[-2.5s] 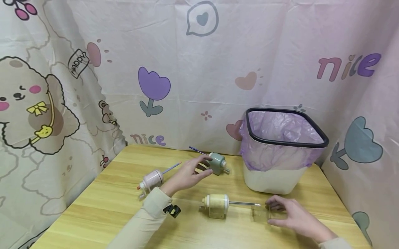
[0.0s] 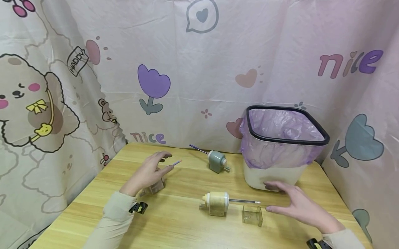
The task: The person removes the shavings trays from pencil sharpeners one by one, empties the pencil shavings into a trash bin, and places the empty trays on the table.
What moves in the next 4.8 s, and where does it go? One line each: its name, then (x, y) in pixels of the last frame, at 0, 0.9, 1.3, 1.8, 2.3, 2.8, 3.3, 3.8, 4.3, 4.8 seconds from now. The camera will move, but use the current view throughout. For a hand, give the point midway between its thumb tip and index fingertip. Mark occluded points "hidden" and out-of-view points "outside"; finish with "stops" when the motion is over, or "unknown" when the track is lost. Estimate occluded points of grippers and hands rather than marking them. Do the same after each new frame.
pink pencil sharpener with pencil: (154, 184) (154, 184) (154, 184) (153, 178) (153, 178) (152, 179) (155, 179) (162, 177) (174, 175) (190, 175)
clear pinkish shavings tray: (157, 187) (157, 187) (157, 187) (157, 187) (157, 186) (157, 187) (161, 189) (169, 186) (183, 184) (199, 184)
left hand: (168, 162) (154, 171) (152, 175) (150, 177) (150, 180) (148, 182) (151, 182) (160, 178) (173, 176) (191, 176)
right hand: (263, 197) (240, 191) (232, 190) (221, 192) (214, 194) (211, 196) (213, 197) (216, 196) (226, 192) (232, 189)

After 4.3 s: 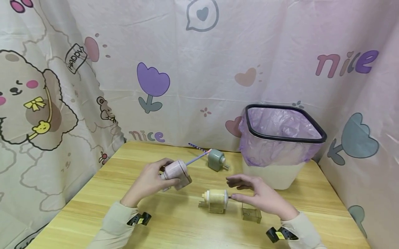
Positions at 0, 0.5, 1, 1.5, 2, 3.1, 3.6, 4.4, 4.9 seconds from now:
pink pencil sharpener with pencil: (176, 172) (192, 171) (205, 173) (214, 176) (221, 181) (231, 182) (231, 182) (221, 178) (219, 178)
clear pinkish shavings tray: (183, 182) (199, 182) (211, 184) (219, 189) (228, 194) (233, 196) (234, 196) (240, 189) (240, 189)
left hand: (173, 175) (191, 174) (202, 176) (211, 180) (219, 184) (227, 184) (228, 184) (217, 181) (215, 180)
right hand: (226, 189) (232, 187) (233, 186) (233, 186) (231, 190) (234, 191) (235, 190) (244, 191) (244, 190)

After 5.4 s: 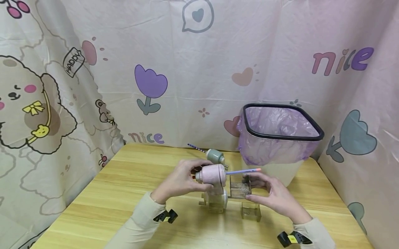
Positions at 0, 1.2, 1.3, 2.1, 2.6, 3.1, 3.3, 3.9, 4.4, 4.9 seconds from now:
pink pencil sharpener with pencil: (213, 176) (197, 173) (196, 172) (181, 174) (173, 177) (168, 180) (167, 180) stops
clear pinkish shavings tray: (240, 187) (242, 187) (242, 187) (243, 188) (244, 188) (244, 189) (244, 189) (244, 189) (246, 188) (253, 183)
left hand: (209, 178) (194, 175) (193, 174) (178, 176) (170, 179) (164, 182) (162, 182) (161, 183) (161, 183) (173, 163)
right hand: (243, 188) (244, 189) (244, 190) (245, 190) (247, 190) (247, 190) (247, 190) (247, 190) (249, 190) (256, 185)

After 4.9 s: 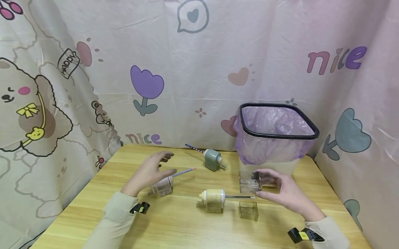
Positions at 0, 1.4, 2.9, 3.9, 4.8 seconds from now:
clear pinkish shavings tray: (250, 182) (279, 159) (300, 131) (299, 120) (289, 117)
left hand: (170, 163) (229, 141) (242, 128) stops
right hand: (253, 184) (284, 161) (307, 134) (304, 120) (292, 116)

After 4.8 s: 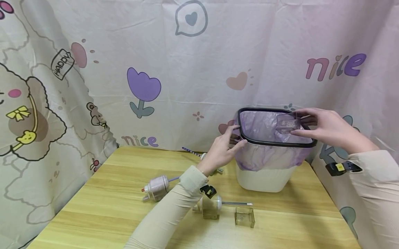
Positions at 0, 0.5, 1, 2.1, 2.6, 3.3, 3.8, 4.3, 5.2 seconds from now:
clear pinkish shavings tray: (287, 123) (285, 122) (282, 122) stops
right hand: (291, 123) (287, 121) (283, 122) (282, 122) (282, 123) (280, 124) (276, 121) (273, 122) (280, 124)

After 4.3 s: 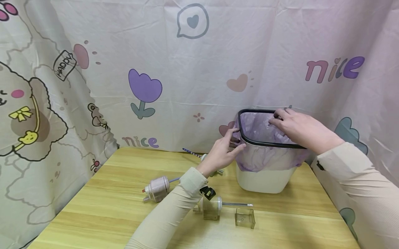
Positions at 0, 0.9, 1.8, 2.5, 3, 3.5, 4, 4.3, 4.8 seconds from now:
clear pinkish shavings tray: (279, 126) (280, 125) (277, 125) (267, 132) (262, 133) (248, 144) (232, 158) (224, 167) (213, 176)
left hand: (240, 137) (239, 140) (230, 141) (222, 143) (213, 145) (203, 147) (193, 151) (188, 154) (182, 158)
right hand: (274, 123) (280, 125) (279, 126) (270, 134) (265, 136) (252, 146) (234, 161) (226, 168) (213, 179)

